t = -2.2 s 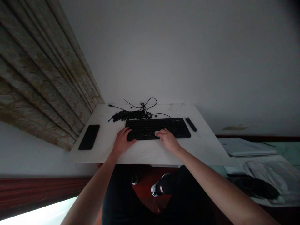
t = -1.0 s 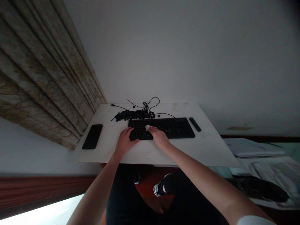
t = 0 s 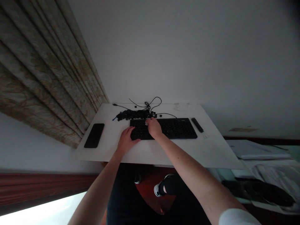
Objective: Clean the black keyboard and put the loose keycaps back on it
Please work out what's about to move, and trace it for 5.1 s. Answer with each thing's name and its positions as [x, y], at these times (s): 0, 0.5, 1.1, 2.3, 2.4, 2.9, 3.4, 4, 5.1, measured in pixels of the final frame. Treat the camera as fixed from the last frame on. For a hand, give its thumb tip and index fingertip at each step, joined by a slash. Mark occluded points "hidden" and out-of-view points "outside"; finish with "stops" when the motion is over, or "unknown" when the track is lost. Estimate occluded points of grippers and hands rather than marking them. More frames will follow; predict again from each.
small white cleaning wipe: [147, 122] [143, 123] [138, 123] hidden hidden hidden [140, 120] [148, 120] [152, 131]
left hand: [138, 139]/[135, 127] [138, 139]/[134, 127] [138, 139]/[132, 125] [136, 138]/[129, 123] [137, 139]/[130, 123] [137, 139]/[131, 124] [137, 138]/[132, 125] [138, 139]/[137, 128] [138, 139]/[139, 131]
right hand: [149, 123]/[146, 124] [145, 124]/[141, 124] [140, 123]/[136, 122] [134, 136]/[131, 140] [134, 132]/[131, 135] [138, 131]/[135, 134] [143, 123]/[138, 124] [151, 123]/[146, 125] [155, 137]/[151, 140]

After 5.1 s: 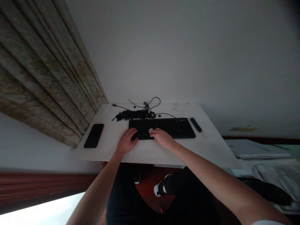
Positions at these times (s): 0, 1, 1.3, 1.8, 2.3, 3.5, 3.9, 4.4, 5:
small white cleaning wipe: [151, 131] [163, 130] [152, 122] [175, 123] [159, 139] hidden hidden [114, 111] [114, 111]
long black spacebar keycap: hidden hidden hidden hidden hidden hidden hidden [127, 115] [140, 127]
left hand: [137, 139]/[138, 131] [140, 139]/[140, 132] [139, 139]/[140, 132] [139, 138]/[140, 132] [162, 145]/[161, 135] [113, 114]/[111, 117] [121, 113]/[121, 109] [125, 114]/[125, 114] [137, 126]/[139, 126]
right hand: [154, 137]/[149, 139] [167, 133]/[160, 133] [156, 126]/[150, 125] [180, 127]/[174, 125] [164, 142]/[163, 140] [188, 132]/[190, 129] [188, 133]/[191, 132] stops

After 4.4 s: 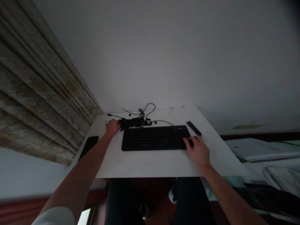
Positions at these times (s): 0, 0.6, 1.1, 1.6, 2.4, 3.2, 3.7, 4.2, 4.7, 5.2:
long black spacebar keycap: [122, 125] [134, 137] [149, 147] [146, 148] stops
left hand: [119, 125]/[119, 124] [131, 137]/[132, 137] [143, 147]/[145, 146] [131, 145]/[131, 140] [134, 153]/[137, 147] [136, 150]/[140, 147] [137, 150]/[140, 148] [137, 153]/[141, 150] [137, 155]/[141, 150] [140, 157]/[145, 148]
right hand: [184, 140]/[187, 140] [185, 140]/[187, 138] [156, 152]/[156, 145] [157, 149]/[155, 145] [148, 150]/[146, 147] [149, 149]/[146, 146] [151, 150]/[147, 148] [149, 151]/[147, 149] [148, 154]/[147, 149] [148, 154]/[147, 149]

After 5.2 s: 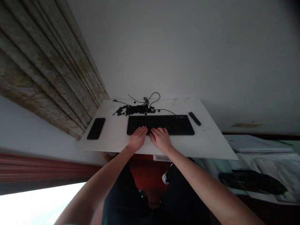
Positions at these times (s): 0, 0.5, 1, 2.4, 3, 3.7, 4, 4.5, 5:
small black keycap: hidden hidden hidden [149, 108] [178, 125] [173, 129] [172, 130] [172, 129] [170, 131]
left hand: [143, 137]/[149, 130] [145, 138]/[149, 130] [144, 137]/[148, 130] [144, 135]/[145, 129] [144, 135]/[147, 131] [172, 133]/[173, 127] [168, 132]/[170, 128] [169, 131]/[171, 127] [167, 130]/[167, 124]
right hand: [151, 135]/[150, 131] [151, 135]/[150, 131] [152, 135]/[152, 130] [149, 110]/[148, 109] [178, 123]/[181, 121] [176, 129]/[175, 129] [178, 128]/[175, 131] [175, 131]/[173, 129] [168, 134]/[170, 133]

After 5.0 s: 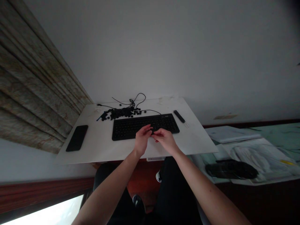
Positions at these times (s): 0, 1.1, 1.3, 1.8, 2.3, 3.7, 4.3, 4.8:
small black keycap: [153, 133] [157, 128] [157, 121] [152, 118] [152, 119] [153, 118] hidden hidden
left hand: [151, 132]/[151, 126] [148, 129]/[151, 124] [147, 124]/[151, 120] [146, 123]/[150, 119] [146, 122]/[149, 120] [147, 117]/[149, 116] [125, 116]/[125, 113] [125, 115]/[127, 113]
right hand: [151, 136]/[153, 135] [157, 129]/[157, 128] [157, 123]/[157, 122] [152, 120]/[153, 120] [152, 120]/[152, 121] [159, 118]/[157, 118] [154, 126]/[154, 123] [155, 125]/[155, 124]

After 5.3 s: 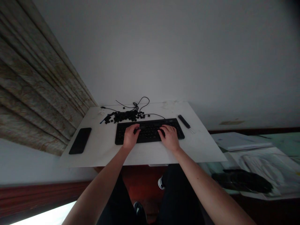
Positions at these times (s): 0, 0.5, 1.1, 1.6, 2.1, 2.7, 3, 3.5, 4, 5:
small black keycap: [139, 128] [155, 132] [163, 128] [158, 129] [157, 129] [158, 129] [158, 129] [159, 130] [160, 131] hidden
left hand: [139, 130]/[139, 126] [152, 136]/[154, 132] [149, 134]/[153, 130] [149, 135]/[153, 131] [149, 135]/[153, 131] [149, 135]/[153, 131] [153, 135]/[156, 131] [154, 137]/[159, 131] [154, 136]/[157, 130] [160, 136]/[162, 132]
right hand: [159, 131]/[159, 129] [157, 134]/[156, 132] [164, 128]/[162, 128] [159, 131]/[158, 131] [157, 130]/[157, 130] [158, 130]/[158, 131] [158, 131]/[159, 131] [158, 131]/[162, 130] [172, 121]/[173, 125] [172, 128]/[173, 129]

